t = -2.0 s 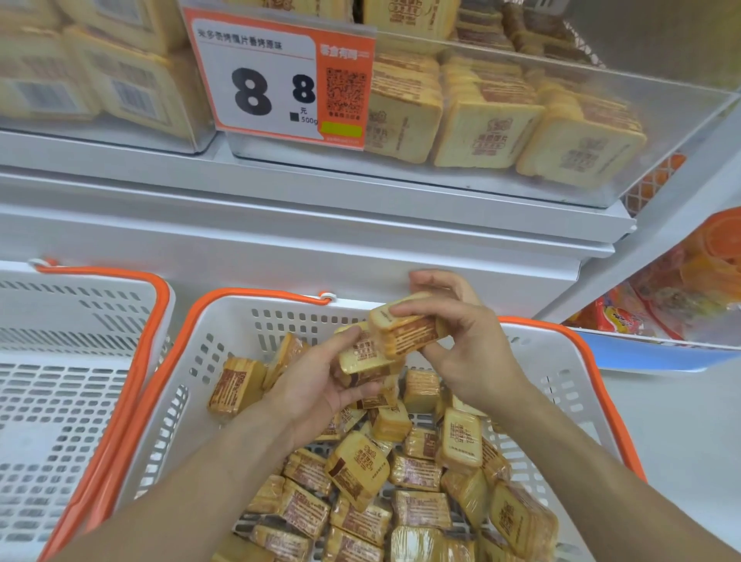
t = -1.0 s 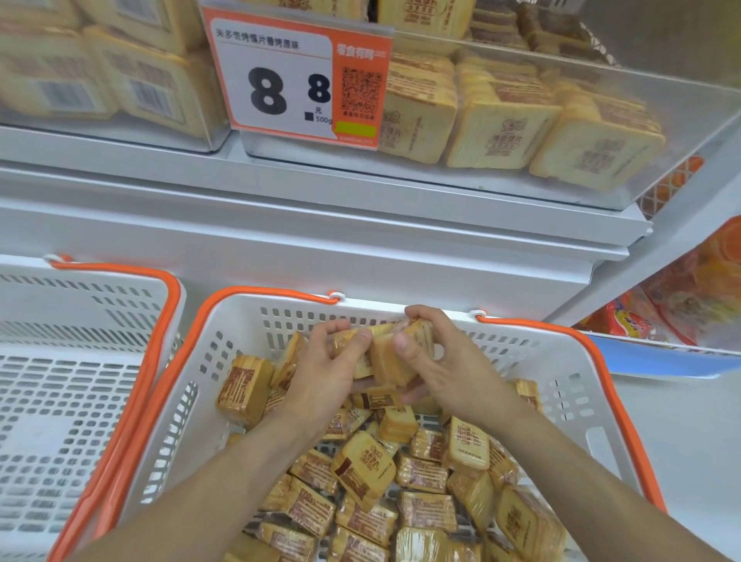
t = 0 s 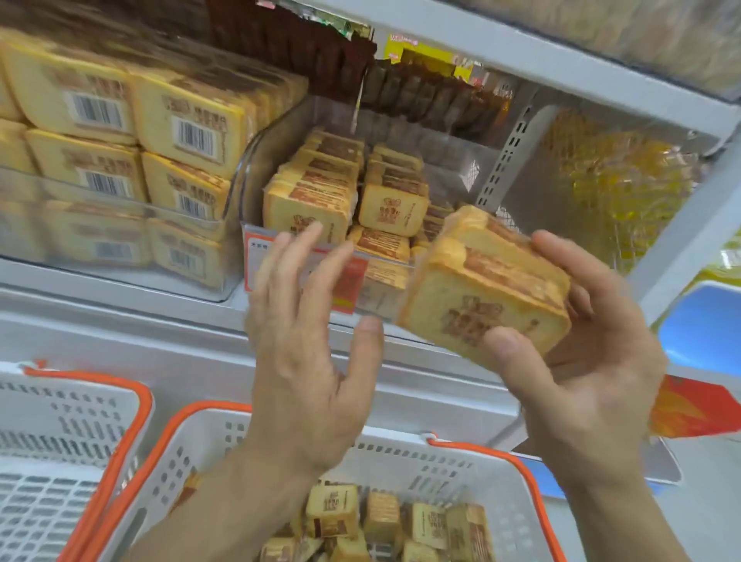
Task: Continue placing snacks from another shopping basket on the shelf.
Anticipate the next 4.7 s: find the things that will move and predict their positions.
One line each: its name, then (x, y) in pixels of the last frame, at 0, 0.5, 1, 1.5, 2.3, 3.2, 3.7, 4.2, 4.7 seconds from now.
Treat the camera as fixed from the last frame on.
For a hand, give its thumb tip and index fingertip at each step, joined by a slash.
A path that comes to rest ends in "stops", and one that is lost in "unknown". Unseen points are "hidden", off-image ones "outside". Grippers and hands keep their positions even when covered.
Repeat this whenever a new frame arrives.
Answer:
yellow wrapped toast snack pack: (480, 307) (389, 218) (396, 240) stops
yellow wrapped toast snack pack: (509, 249) (395, 183) (398, 208) stops
yellow wrapped toast snack pack: hidden hidden hidden hidden (389, 530) (404, 477) (380, 476) (379, 482) (348, 493)
yellow wrapped toast snack pack: hidden hidden hidden hidden (280, 503) (340, 509) (342, 513) (319, 516) (307, 505)
left hand: (367, 309)/(347, 248) (350, 336)/(344, 240) (352, 342)/(351, 261) (327, 529)/(331, 483) (334, 544)/(334, 487) (336, 498)/(344, 475) (352, 513)/(342, 493) outside/(329, 495) (334, 541)/(328, 489)
right hand: (489, 332)/(541, 237) (388, 220)/(402, 164) (395, 237)/(426, 192) (361, 507)/(354, 482) (384, 555)/(387, 517) (403, 467)/(376, 464) (386, 480)/(365, 489) (384, 525)/(383, 462) (362, 532)/(355, 476)

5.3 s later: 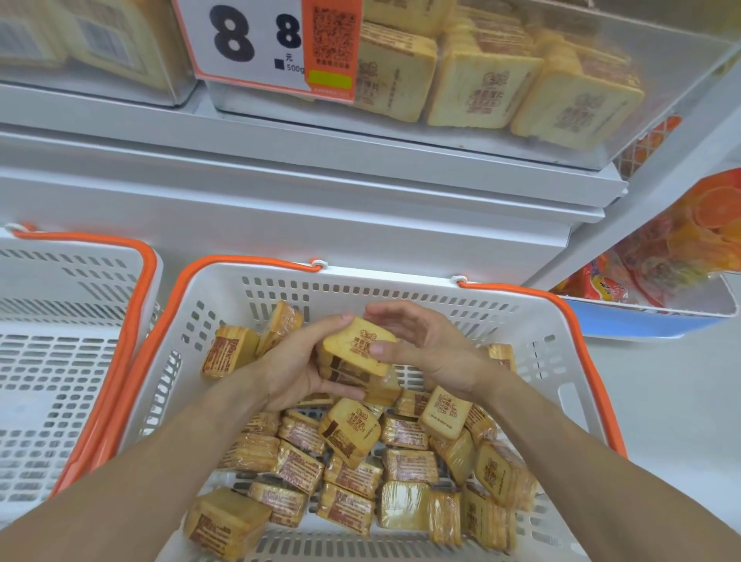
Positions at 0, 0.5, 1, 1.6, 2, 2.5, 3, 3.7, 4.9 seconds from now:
yellow wrapped toast snack pack: (360, 346) (420, 252) outside outside stops
yellow wrapped toast snack pack: (344, 370) (450, 207) outside outside outside outside hidden hidden hidden
yellow wrapped toast snack pack: hidden hidden hidden hidden hidden hidden (381, 371) (411, 339) (422, 325)
yellow wrapped toast snack pack: hidden hidden hidden hidden hidden hidden hidden (338, 324) (356, 337)
left hand: (357, 317)/(374, 332) (408, 180)/(405, 170) (432, 69)/outside (434, 99)/outside (434, 21)/outside (344, 351)/(338, 340) (288, 343)/(302, 310) (333, 290)/(337, 327) (370, 360)/(355, 320)
right hand: (370, 349)/(364, 312) (428, 249)/(424, 178) outside outside outside (384, 345)/(371, 338) (354, 395)/(376, 355) (421, 294)/(386, 322) (427, 358)/(421, 296)

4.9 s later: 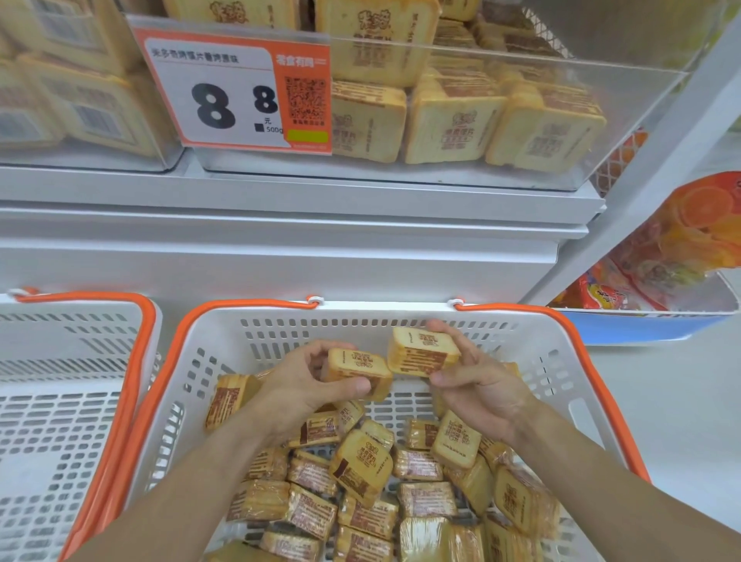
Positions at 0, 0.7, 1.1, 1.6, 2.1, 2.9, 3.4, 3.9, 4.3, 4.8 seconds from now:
yellow wrapped toast snack pack: (423, 352) (394, 359) (399, 371) (370, 372) (408, 339) outside (481, 9) outside stops
yellow wrapped toast snack pack: (358, 371) (354, 384) (363, 373) (354, 405) (385, 367) outside outside outside stops
yellow wrapped toast snack pack: (361, 465) (361, 465) (361, 465) (361, 465) (361, 465) (361, 465) (361, 465) (361, 465) (361, 465) (346, 465)
left hand: (373, 394)/(356, 352) (355, 356)/(373, 358) (364, 353)/(381, 356) (378, 366)/(381, 367) (420, 295)/(399, 270) (405, 175)/(381, 29) (401, 171)/(379, 19) (381, 190)/(366, 65) (324, 361)/(321, 344) (313, 447)/(305, 396)
right hand: (430, 387)/(419, 323) (388, 409)/(397, 345) (369, 415)/(398, 341) (367, 411)/(378, 343) (418, 315)/(392, 299) outside (484, 35)/outside outside (344, 392)/(338, 376) (343, 498)/(344, 430)

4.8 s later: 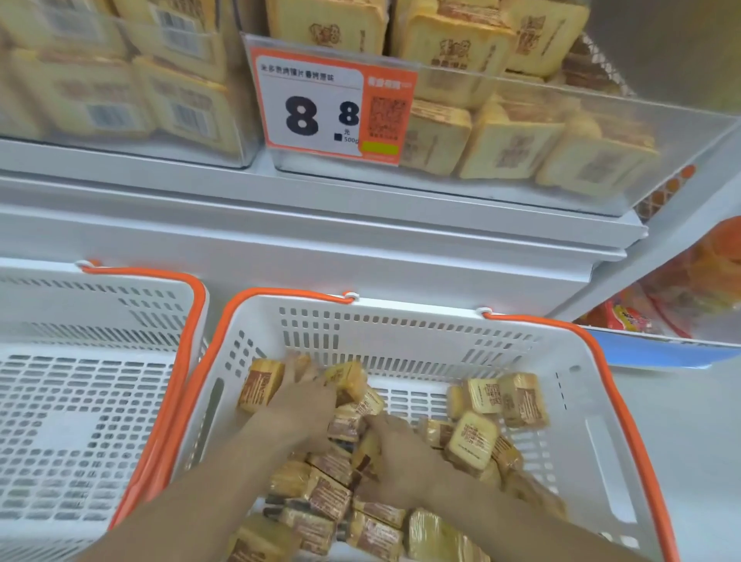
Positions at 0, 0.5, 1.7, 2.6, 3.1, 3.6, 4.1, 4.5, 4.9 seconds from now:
yellow wrapped toast snack pack: (367, 454) (398, 449) hidden outside outside outside (567, 50) stops
yellow wrapped toast snack pack: hidden (361, 388) (503, 326) (577, 479) outside outside (560, 19) (556, 16) (558, 14)
left hand: (334, 434)/(328, 386) (382, 412)/(355, 388) (566, 492)/(566, 247) (723, 335)/(678, 387) outside/(732, 224) (601, 173)/(546, 66) (488, 198)/(483, 122) (446, 226)/(462, 199) (330, 432)/(319, 393)
right hand: (359, 485)/(363, 422) (401, 486)/(418, 420) outside outside outside/(717, 246) outside (582, 104)/(591, 9) (562, 54)/outside (419, 384)/(412, 375)

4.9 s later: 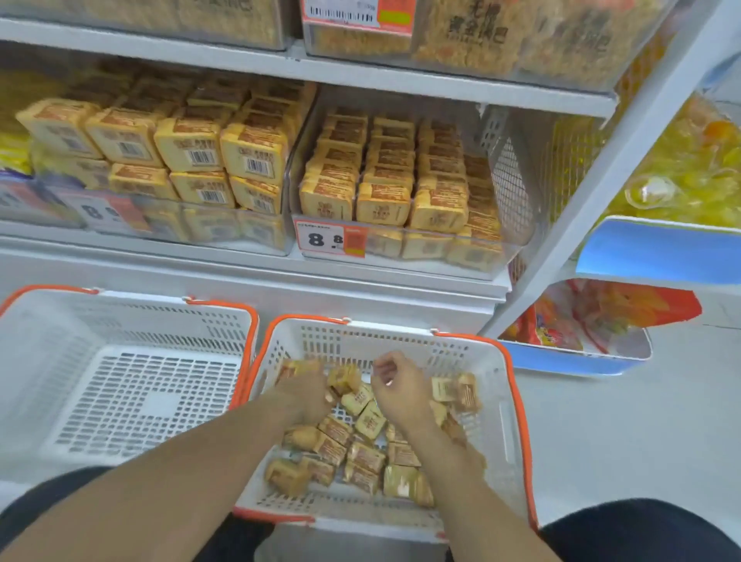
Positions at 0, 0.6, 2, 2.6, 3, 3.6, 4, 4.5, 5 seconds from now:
yellow wrapped toast snack pack: (361, 477) (357, 475) (441, 335) (461, 292) (420, 283) (415, 286) (480, 223) (489, 173) (478, 156)
yellow wrapped toast snack pack: (287, 476) hidden (348, 327) (388, 297) (407, 309) (431, 259) (500, 190) (494, 147) (485, 143)
left hand: (330, 402)/(324, 381) (316, 473)/(291, 432) (362, 344)/(357, 308) (375, 275)/(380, 296) (399, 257)/(426, 301) (418, 253)/(411, 255) (411, 264)/(406, 224) (416, 259)/(399, 214) (412, 257)/(399, 213)
right hand: (378, 374)/(373, 368) (356, 495)/(365, 472) (443, 313)/(428, 325) (498, 270)/(466, 285) (439, 265)/(429, 275) (417, 291)/(418, 247) (478, 243)/(487, 186) (493, 195)/(485, 140) (481, 162)/(468, 121)

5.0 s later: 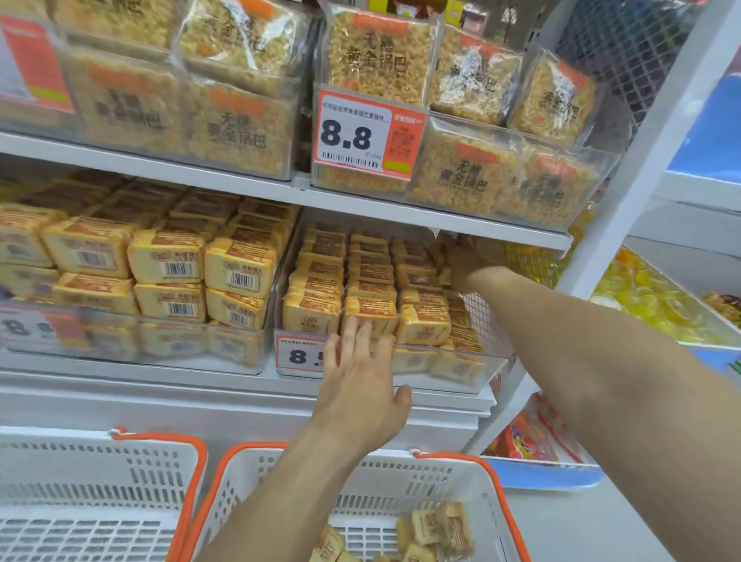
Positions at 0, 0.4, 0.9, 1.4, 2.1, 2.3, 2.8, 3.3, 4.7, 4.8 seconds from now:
yellow wrapped toast snack pack: (459, 261) (451, 258) (442, 254) (470, 274) stops
yellow wrapped toast snack pack: hidden hidden hidden outside hidden hidden hidden outside (505, 446) (501, 448)
yellow wrapped toast snack pack: outside outside outside outside outside outside outside outside (380, 434) (389, 445)
left hand: (407, 373)/(389, 326) (405, 371)/(391, 329) (402, 379)/(396, 329) (388, 509)/(376, 519) outside outside outside outside (375, 404)/(377, 420) (371, 402)/(391, 429)
right hand: (450, 275)/(436, 240) (443, 273)/(433, 242) (460, 272)/(448, 254) (435, 451)/(443, 478) outside outside outside outside (468, 439)/(482, 402) (458, 450)/(472, 411)

